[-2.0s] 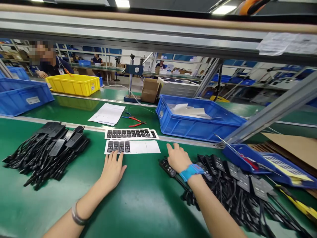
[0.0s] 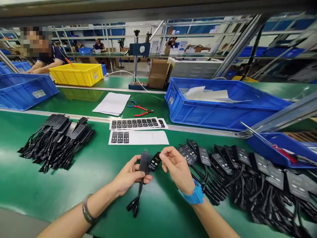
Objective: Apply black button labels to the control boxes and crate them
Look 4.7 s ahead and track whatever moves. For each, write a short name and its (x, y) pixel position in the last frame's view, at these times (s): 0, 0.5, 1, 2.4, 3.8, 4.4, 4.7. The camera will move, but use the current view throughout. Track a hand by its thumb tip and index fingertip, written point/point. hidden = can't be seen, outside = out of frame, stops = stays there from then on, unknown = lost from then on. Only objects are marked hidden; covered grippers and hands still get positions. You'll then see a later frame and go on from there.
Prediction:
black control box with cables: (145, 163) (150, 168) (151, 169) (147, 162) (196, 154) stops
black control box with cables: hidden hidden hidden hidden (75, 132) (136, 154) (148, 164)
black button label: (155, 161) (151, 168) (152, 169) (147, 162) (196, 155) stops
black button label: (126, 138) (126, 138) (126, 138) (126, 138) (153, 149) (152, 162) (150, 166)
left hand: (149, 175)/(146, 160) (154, 179)/(152, 163) (154, 178)/(152, 165) (142, 158)/(146, 155) (78, 135)/(72, 134) (141, 159)/(140, 155) (149, 177)/(149, 160)
right hand: (160, 153)/(162, 156) (153, 158)/(155, 161) (153, 159)/(155, 162) (144, 170)/(146, 146) (163, 147)/(163, 147) (157, 153)/(156, 154) (152, 155)/(152, 158)

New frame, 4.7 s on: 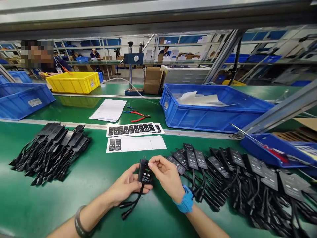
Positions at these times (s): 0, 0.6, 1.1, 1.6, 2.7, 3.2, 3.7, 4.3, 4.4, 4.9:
black control box with cables: (145, 171) (147, 174) (145, 174) (139, 170) (183, 158) stops
black control box with cables: hidden hidden hidden hidden hidden hidden (69, 142) (124, 154) (134, 160) (147, 174)
black button label: (147, 173) (147, 175) (145, 176) (139, 168) (183, 158) stops
black button label: (118, 144) (118, 144) (118, 144) (118, 144) (118, 144) (117, 146) (149, 149) (150, 164) (151, 166) (147, 174)
left hand: (146, 185)/(146, 167) (148, 185)/(148, 171) (148, 187)/(148, 173) (142, 170)/(142, 164) (143, 176)/(142, 152) (144, 176)/(141, 151) (83, 141)/(78, 139) (130, 158)/(130, 156) (139, 168)/(139, 161) (149, 189)/(148, 171)
right hand: (148, 162)/(149, 165) (147, 164)/(149, 166) (148, 163)/(150, 159) (142, 172)/(138, 158) (120, 144)/(121, 139) (119, 142)/(118, 146) (159, 148)/(159, 143) (158, 158)/(157, 160) (157, 158)/(157, 160) (149, 162)/(151, 166)

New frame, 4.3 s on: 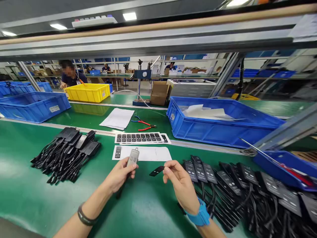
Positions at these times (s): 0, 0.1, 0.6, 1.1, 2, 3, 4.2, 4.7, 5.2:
black control box with cables: (133, 159) (141, 167) (153, 183) (153, 184) (155, 185) (147, 181) (208, 175) stops
black control box with cables: hidden hidden hidden hidden hidden hidden hidden (95, 146) (119, 153)
black button label: (157, 171) (158, 174) (154, 182) (154, 184) (155, 185) (147, 180) (208, 175) stops
black button label: (118, 152) (118, 152) (118, 152) (118, 152) (118, 152) (118, 152) (118, 155) (148, 167) (156, 168)
left hand: (138, 164)/(137, 163) (146, 175)/(146, 169) (156, 196)/(155, 179) (157, 190)/(156, 180) (158, 192)/(157, 182) (151, 179)/(148, 179) (145, 178)/(144, 165) (101, 146)/(96, 140) (127, 155)/(120, 149)
right hand: (165, 166)/(164, 168) (164, 166)/(164, 169) (156, 170)/(158, 174) (156, 171)/(157, 175) (159, 173)/(160, 174) (150, 184)/(146, 168) (118, 150)/(117, 152) (155, 166)/(155, 168) (164, 166)/(163, 167)

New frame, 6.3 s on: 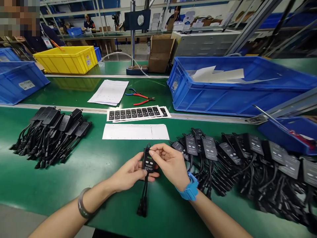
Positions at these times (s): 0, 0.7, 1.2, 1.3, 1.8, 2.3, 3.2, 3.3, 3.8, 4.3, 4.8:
black control box with cables: (210, 148) (210, 148) (210, 148) (210, 148) (210, 148) (196, 151) (150, 172) stops
black control box with cables: (149, 160) (148, 161) (143, 156) (142, 156) (178, 139) (180, 142) stops
black button label: (210, 148) (210, 148) (210, 148) (210, 148) (210, 148) (196, 151) (150, 172) stops
black button label: (150, 161) (149, 162) (143, 156) (142, 155) (179, 139) (180, 142) stops
left hand: (152, 171)/(155, 154) (153, 172)/(154, 158) (146, 158)/(145, 150) (146, 158)/(146, 150) (143, 153)/(147, 148) (152, 166)/(153, 155) (151, 172)/(154, 174) (150, 174)/(153, 176) (149, 174)/(153, 176) stops
right hand: (149, 150)/(150, 152) (150, 151)/(156, 141) (146, 159)/(141, 142) (145, 159)/(141, 141) (183, 140)/(180, 125) (188, 155)/(191, 142) (152, 163)/(146, 162) (153, 164)/(147, 165) (153, 166)/(149, 167) (153, 166)/(148, 168) (153, 168)/(144, 164)

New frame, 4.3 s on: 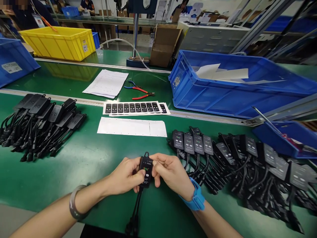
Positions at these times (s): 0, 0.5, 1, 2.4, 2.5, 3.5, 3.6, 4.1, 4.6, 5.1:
black control box with cables: (146, 171) (145, 170) (144, 170) (143, 167) (143, 168) (144, 167) (144, 168) (144, 168) (145, 168) (142, 163)
black button label: (146, 171) (146, 169) (145, 169) (145, 166) (145, 166) (145, 166) (145, 167) (145, 168) (146, 167) (144, 161)
left hand: (144, 172)/(149, 174) (143, 171)/(148, 173) (142, 171)/(148, 173) (141, 172)/(146, 172) (141, 172)/(146, 173) (143, 170)/(148, 173) (143, 170)/(148, 174) (146, 169)/(149, 173) (146, 170)/(147, 174) (139, 166)/(142, 165)
right hand: (150, 163)/(144, 165) (149, 166)/(141, 161) (150, 165)/(140, 160) (150, 162)/(139, 162) (150, 162)/(140, 165) (150, 165)/(139, 164) (150, 166)/(139, 165) (152, 160)/(140, 159) (151, 162)/(140, 155) (149, 158)/(145, 160)

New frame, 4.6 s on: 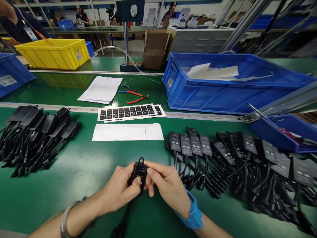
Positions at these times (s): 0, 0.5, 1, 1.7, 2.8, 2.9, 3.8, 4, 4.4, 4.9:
black control box with cables: (140, 176) (137, 170) (139, 170) (138, 172) (140, 169) (139, 169) (139, 170) (138, 170) (136, 170) (142, 170)
black button label: (141, 175) (139, 168) (140, 168) (139, 171) (141, 169) (140, 169) (140, 169) (140, 169) (139, 168) (145, 169)
left hand: (141, 177)/(143, 181) (135, 174)/(137, 172) (135, 172)/(137, 171) (136, 173)/(137, 177) (136, 172)/(137, 171) (135, 172)/(136, 173) (136, 172)/(136, 173) (135, 173)/(135, 176) (135, 171)/(134, 175) (146, 179)/(145, 162)
right hand: (145, 168)/(135, 162) (143, 165)/(140, 167) (143, 164)/(144, 173) (144, 166)/(141, 158) (147, 167)/(148, 173) (147, 167)/(149, 173) (145, 167)/(147, 173) (148, 165)/(150, 171) (145, 164)/(147, 166) (151, 162)/(151, 164)

